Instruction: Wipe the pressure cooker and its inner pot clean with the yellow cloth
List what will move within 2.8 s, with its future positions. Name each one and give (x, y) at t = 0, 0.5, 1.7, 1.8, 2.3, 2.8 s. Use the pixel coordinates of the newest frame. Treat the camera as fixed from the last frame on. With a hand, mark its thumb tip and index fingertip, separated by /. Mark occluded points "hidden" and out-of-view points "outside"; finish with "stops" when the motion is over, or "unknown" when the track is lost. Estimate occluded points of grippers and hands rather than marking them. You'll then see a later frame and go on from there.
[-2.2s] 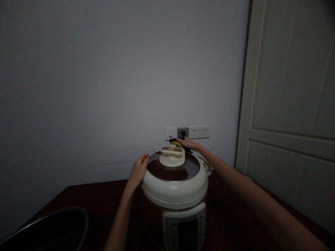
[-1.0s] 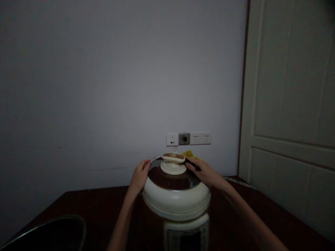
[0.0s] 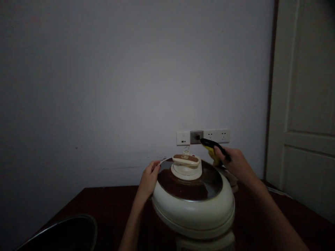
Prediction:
yellow cloth with black trim: (214, 151) (214, 148) (208, 192) (195, 203) (218, 177) (206, 200)
left hand: (159, 165)/(163, 164) (159, 165)/(163, 164) (159, 165)/(162, 164) (159, 165)/(162, 163) (158, 163)/(158, 160) (187, 202)/(191, 183)
right hand: (212, 151)/(213, 159) (212, 141)/(213, 148) (189, 218)/(181, 191) (181, 239)/(169, 211) (216, 190)/(209, 171) (211, 231)/(200, 178)

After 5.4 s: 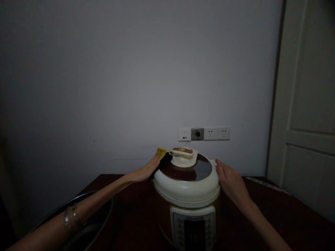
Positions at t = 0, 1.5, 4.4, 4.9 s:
right hand: (218, 165)/(212, 162) (249, 199)/(238, 184) unknown

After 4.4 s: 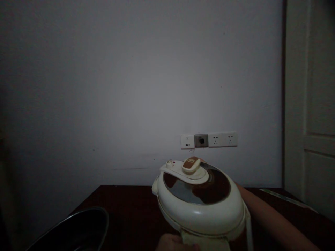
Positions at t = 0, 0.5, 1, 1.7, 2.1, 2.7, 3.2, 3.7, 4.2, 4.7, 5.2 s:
yellow cloth with black trim: hidden hidden hidden outside outside (265, 193) (228, 169) (252, 195) outside outside outside
white and brown pressure cooker: hidden hidden (203, 231) (202, 234) (200, 239) stops

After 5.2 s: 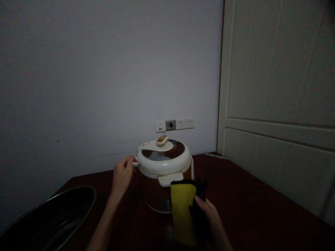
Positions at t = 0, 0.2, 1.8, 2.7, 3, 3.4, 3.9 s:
yellow cloth with black trim: (187, 211) (186, 207) (131, 169) (155, 184) (166, 187) (182, 181) (231, 218)
left hand: (134, 156)/(138, 163) (165, 183)/(167, 186) (135, 162)/(137, 168) (164, 199)/(157, 178) (168, 204)/(172, 187) (189, 195)/(192, 178) (225, 218)/(232, 206)
right hand: (194, 196)/(187, 196) (191, 197)/(185, 196) (200, 213)/(196, 206) (200, 212)/(195, 206) (200, 214)/(195, 208) (204, 212)/(199, 206) (225, 207)/(238, 178)

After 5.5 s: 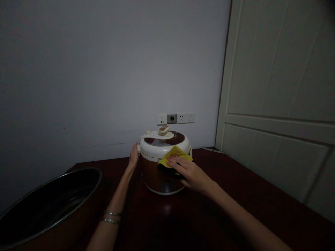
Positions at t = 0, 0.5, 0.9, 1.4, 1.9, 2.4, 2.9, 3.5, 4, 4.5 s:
yellow cloth with black trim: (174, 160) (176, 159) (172, 161) (151, 156) (161, 177) (191, 164) (187, 170) (185, 170) (173, 180) (150, 180)
right hand: (180, 175)/(166, 164) (183, 171)/(169, 161) (180, 174)/(164, 165) (140, 172)/(137, 162) (159, 192)/(150, 185) (190, 173)/(190, 159) (179, 178)/(187, 164) (181, 183)/(176, 174) (174, 196)/(165, 194) (147, 197)/(145, 195)

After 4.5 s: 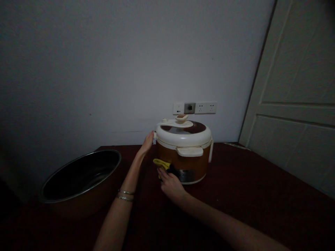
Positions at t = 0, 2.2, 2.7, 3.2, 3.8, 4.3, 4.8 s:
yellow cloth with black trim: (165, 167) (210, 172) (204, 183) (178, 204) (173, 214) (154, 163) (162, 162)
right hand: (162, 182)/(160, 180) (207, 172)/(206, 168) (201, 182)/(203, 181) (183, 190)/(178, 194) (179, 203)/(176, 188) (205, 200)/(202, 191) (209, 201)/(204, 192)

